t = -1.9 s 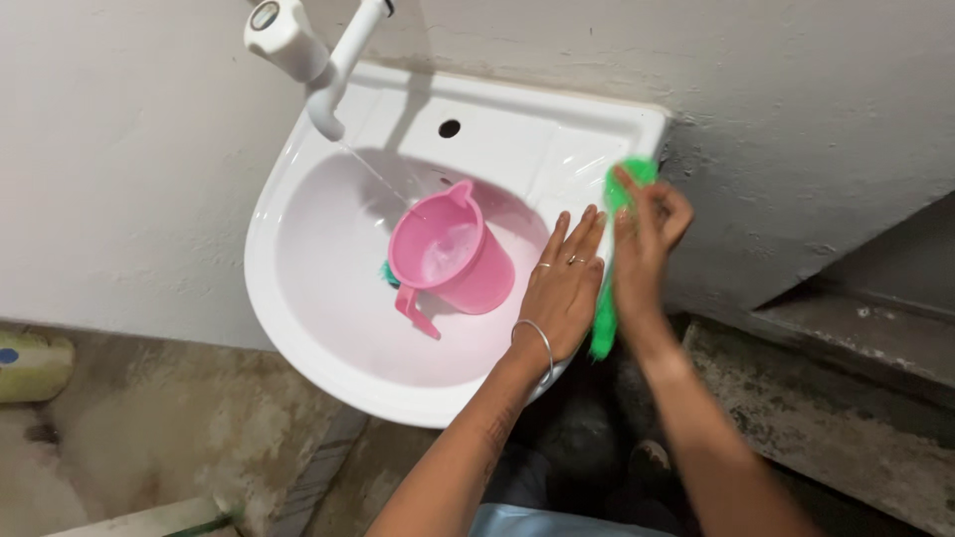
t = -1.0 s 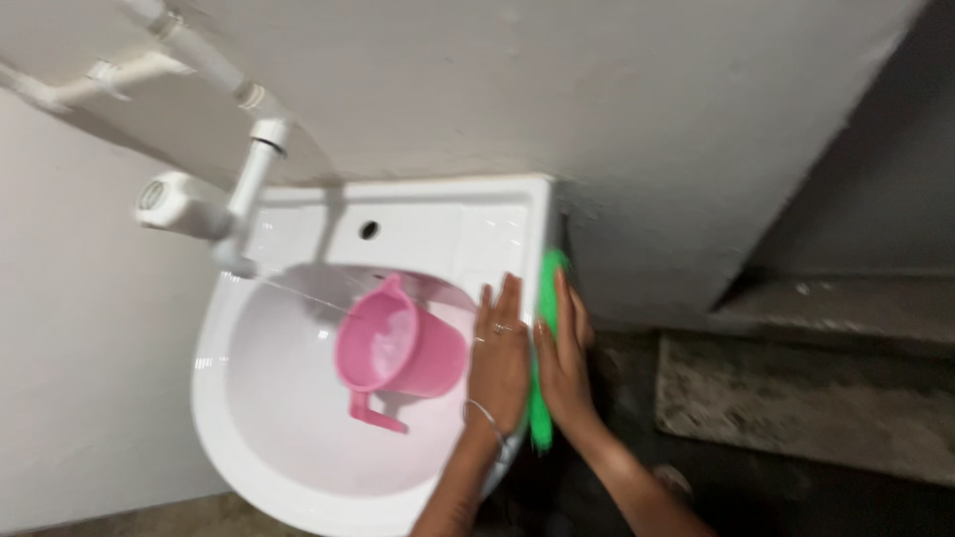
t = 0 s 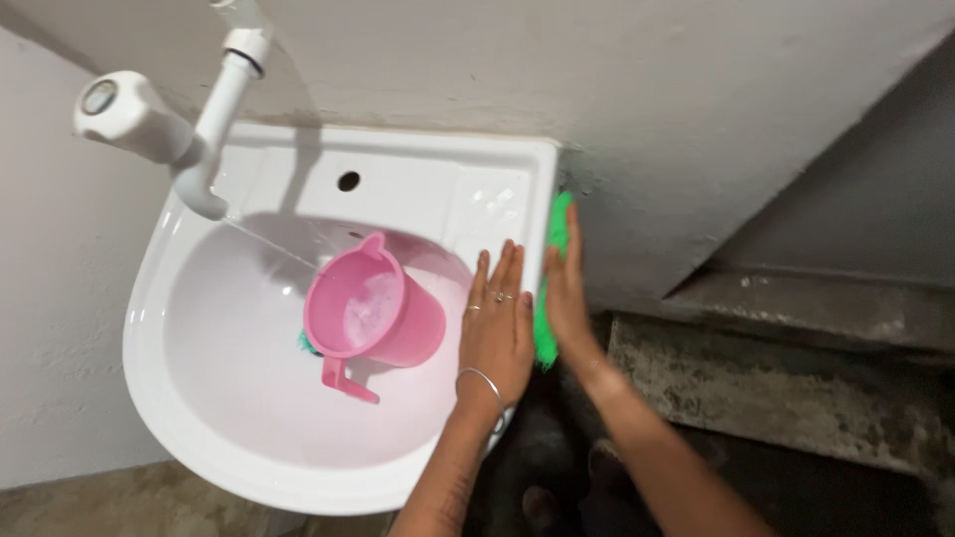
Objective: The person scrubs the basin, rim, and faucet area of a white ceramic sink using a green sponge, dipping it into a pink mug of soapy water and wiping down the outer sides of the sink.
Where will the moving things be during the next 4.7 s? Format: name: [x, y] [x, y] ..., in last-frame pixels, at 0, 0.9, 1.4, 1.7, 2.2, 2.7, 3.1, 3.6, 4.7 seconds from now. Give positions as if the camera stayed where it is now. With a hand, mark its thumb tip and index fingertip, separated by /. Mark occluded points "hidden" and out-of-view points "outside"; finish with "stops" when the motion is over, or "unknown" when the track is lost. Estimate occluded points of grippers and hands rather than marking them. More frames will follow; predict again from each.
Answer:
green scrubbing sponge: [551, 276] [527, 163] [550, 178] [516, 273] [505, 274] [513, 278] [490, 313] [519, 258] [551, 204]
left hand: [524, 288]/[518, 243] [488, 290]/[461, 275] [486, 317]/[482, 331] [473, 334]/[473, 347] [480, 357]/[477, 358] [482, 358]/[486, 361] [475, 361]/[481, 369] [476, 363]/[485, 373] [477, 362]/[489, 374]
right hand: [554, 240]/[568, 200] [549, 193]/[520, 169] [547, 227]/[543, 189] [523, 299]/[521, 301] [511, 310]/[518, 308] [525, 314]/[518, 306] [527, 345]/[514, 331] [528, 293]/[521, 268] [548, 218]/[553, 177]

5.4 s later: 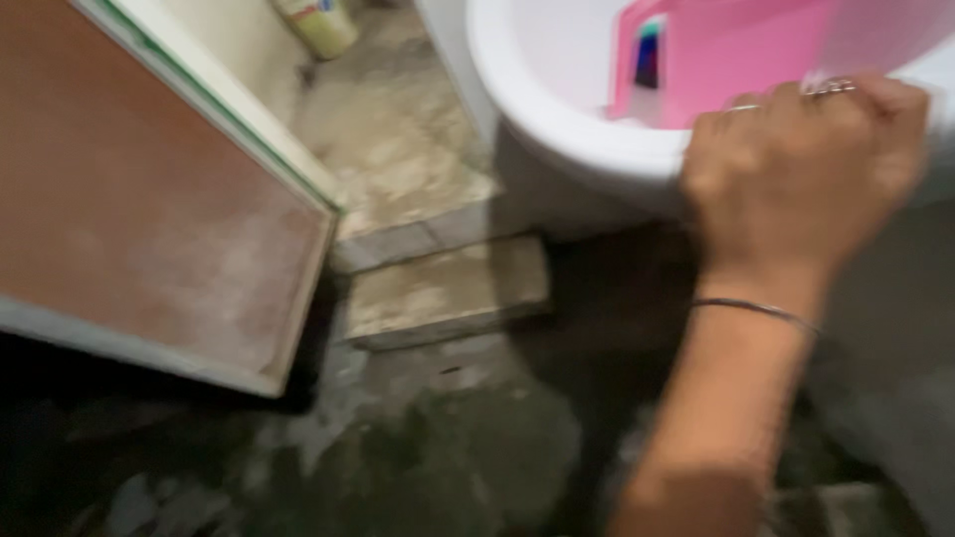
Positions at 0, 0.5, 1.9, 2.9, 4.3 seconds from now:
green scrubbing sponge: hidden hidden outside outside [882, 141]
left hand: [838, 89]/[799, 142] [905, 117]/[835, 161] [796, 89]/[764, 151] [793, 111]/[769, 152] [671, 74]/[695, 140]
right hand: [899, 120]/[883, 142] [636, 140]/[635, 140] outside outside [833, 181]/[886, 132]

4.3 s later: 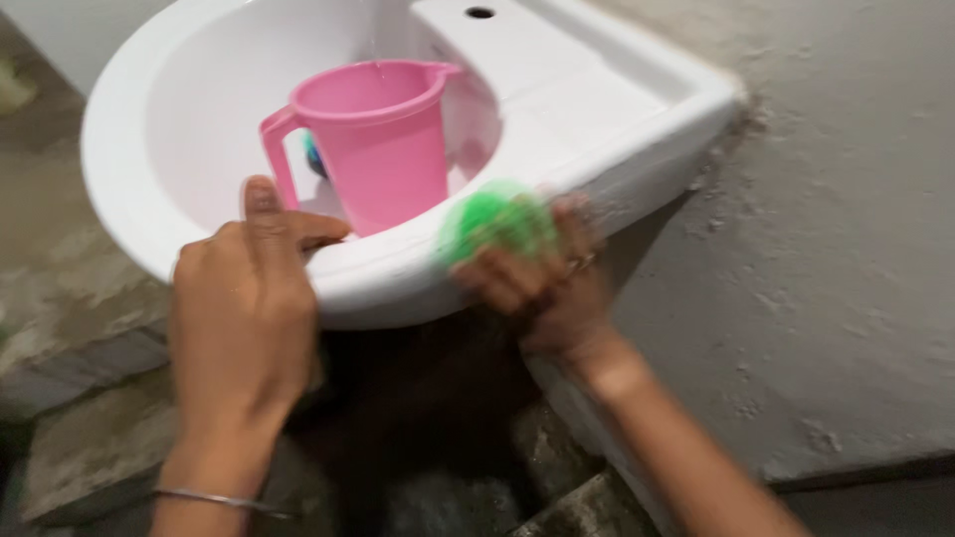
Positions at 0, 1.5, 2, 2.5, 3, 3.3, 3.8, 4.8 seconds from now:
green scrubbing sponge: [497, 228] [425, 279] [493, 249] [641, 218] [647, 217] [629, 242] [597, 265] [435, 287]
left hand: [262, 190]/[341, 239] [327, 216]/[367, 239] [324, 222]/[366, 237] [314, 223]/[359, 248] [315, 232]/[357, 252] [320, 232]/[357, 249] [315, 230]/[351, 252] [207, 303]/[189, 227]
right hand: [483, 258]/[485, 227] [453, 287]/[437, 260] [491, 245]/[496, 208] [666, 168]/[716, 139] [689, 172]/[734, 127] [675, 189]/[713, 165] [582, 277]/[614, 258] [389, 303]/[414, 260]

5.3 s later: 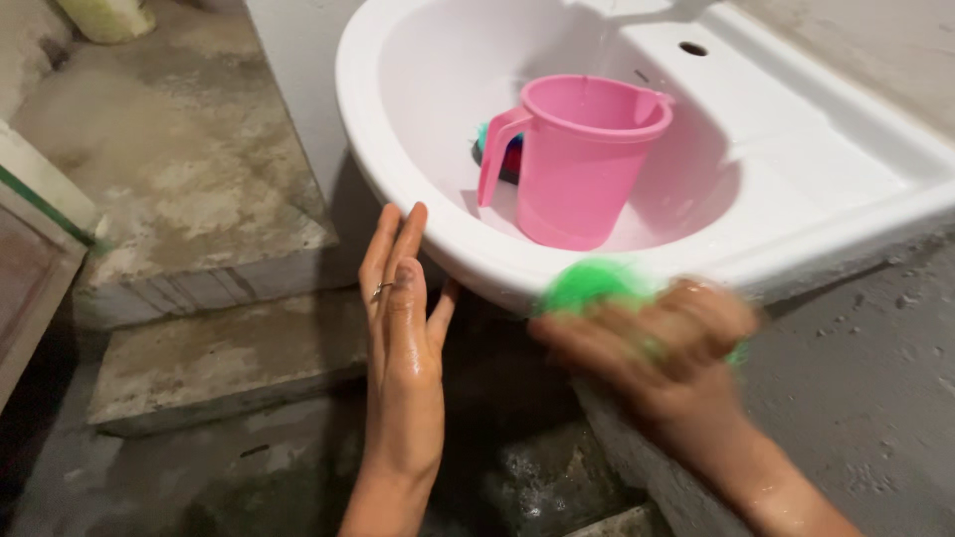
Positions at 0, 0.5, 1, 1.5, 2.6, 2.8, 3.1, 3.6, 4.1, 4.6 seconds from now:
green scrubbing sponge: [600, 291] [694, 301] [729, 124] [580, 61] [611, 116] [605, 76] [645, 56] [500, 254] [539, 283] [583, 281]
left hand: [387, 265]/[404, 203] [376, 266]/[427, 209] [502, 180]/[498, 136] [550, 105]/[539, 64] [545, 129]/[529, 104] [553, 111]/[548, 61] [584, 92]/[588, 43] [441, 187]/[461, 142] [389, 169]/[403, 164] [384, 237]/[445, 226]
right hand: [570, 340]/[568, 314] [675, 350]/[637, 345] [676, 74]/outside [573, 60]/[572, 29] [608, 91]/[595, 84] [617, 55]/[608, 57] [647, 33]/[615, 33] [482, 294]/[450, 222] [567, 346]/[510, 329] [633, 348]/[534, 317]

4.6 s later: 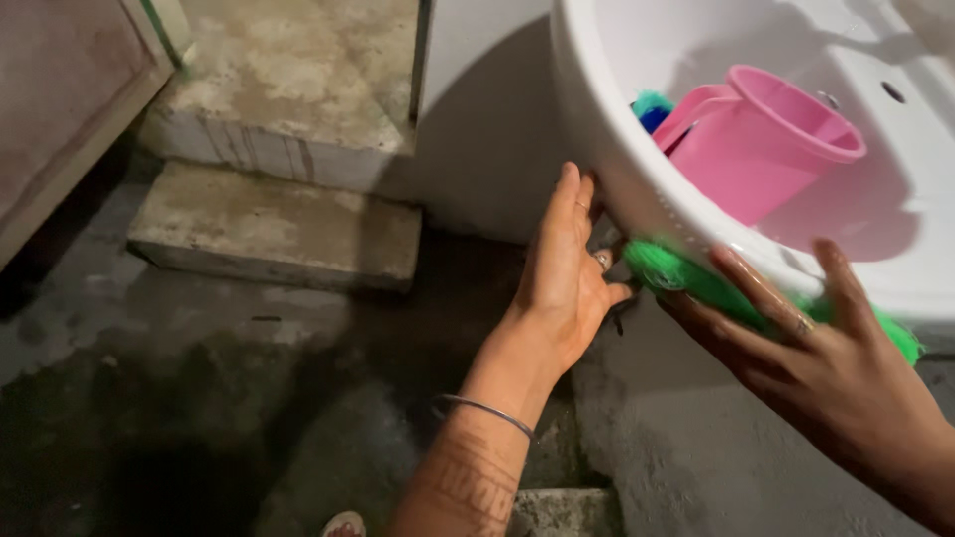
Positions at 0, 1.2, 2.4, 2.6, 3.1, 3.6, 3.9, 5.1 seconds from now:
green scrubbing sponge: [716, 288] [655, 287] [642, 170] [588, 89] [597, 63] [623, 133] [586, 73] [588, 30]
left hand: [564, 180]/[588, 189] [588, 234]/[590, 201] [670, 164]/[594, 83] [605, 74]/outside [613, 89]/[610, 5] [652, 100]/[633, 68] [591, 77]/[605, 42] outside/[593, 48]
right hand: [735, 363]/[657, 303] [674, 337]/[645, 273] [865, 309]/[812, 313] [865, 308]/[812, 313] [852, 281]/[808, 302] [706, 185]/[720, 163] [623, 109]/[661, 64] [578, 30]/outside

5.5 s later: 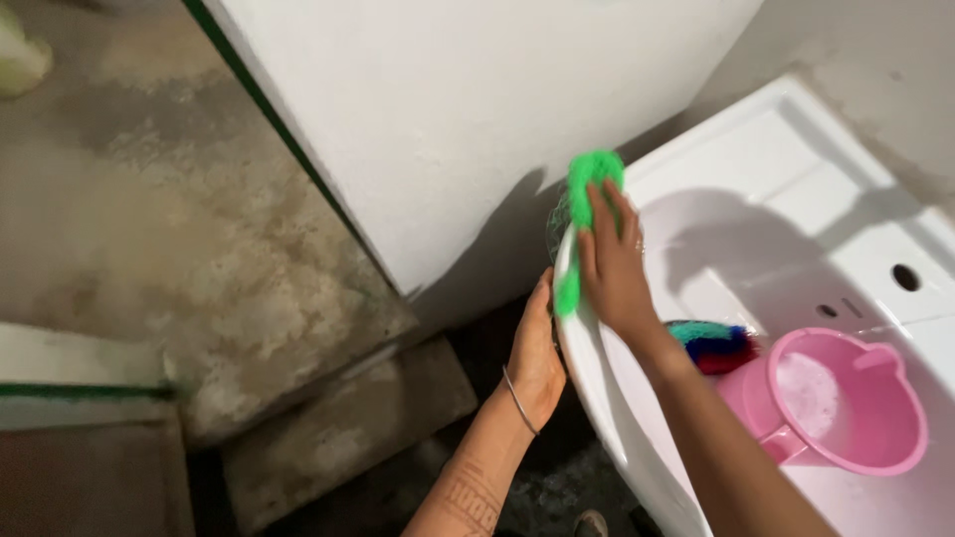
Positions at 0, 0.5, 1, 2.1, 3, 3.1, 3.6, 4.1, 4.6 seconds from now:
green scrubbing sponge: [589, 209] [646, 178] [737, 129] [816, 462] [897, 484] [885, 480] [902, 494] [921, 521] outside
pink plastic mug: [828, 403] [828, 403] [828, 403] [828, 403] [798, 415] [794, 413] [825, 421] [827, 438] outside
left hand: [540, 284]/[564, 270] [544, 284]/[561, 253] [555, 219]/[571, 218] [584, 220]/[570, 205] [584, 216]/[569, 199] [583, 219]/[568, 203] [584, 220]/[570, 201] [581, 214]/[569, 198] [573, 216]/[562, 200]
right hand: [576, 241]/[585, 193] [609, 219]/[645, 182] [689, 161]/[733, 129] [803, 406]/[807, 405] [877, 457]/[927, 453] [874, 466]/[936, 449] [895, 483]/[954, 476] [909, 508]/[908, 498] outside

